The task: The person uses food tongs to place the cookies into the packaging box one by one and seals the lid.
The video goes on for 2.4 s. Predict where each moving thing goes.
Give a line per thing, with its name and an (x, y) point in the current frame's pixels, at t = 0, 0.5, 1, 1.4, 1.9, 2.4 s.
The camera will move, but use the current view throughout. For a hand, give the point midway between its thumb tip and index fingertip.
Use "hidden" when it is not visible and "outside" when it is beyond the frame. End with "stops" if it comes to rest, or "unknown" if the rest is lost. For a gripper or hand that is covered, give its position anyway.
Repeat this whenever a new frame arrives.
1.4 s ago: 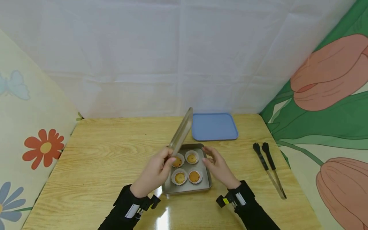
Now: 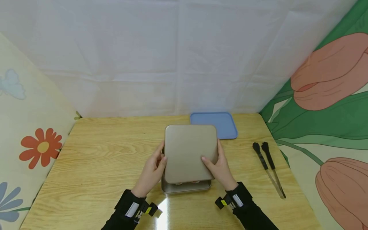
square metal tin lid: (191, 154) (186, 161) (185, 165) stops
left hand: (159, 150) (158, 157) (157, 162) stops
right hand: (206, 148) (199, 155) (197, 159) (197, 161) unknown

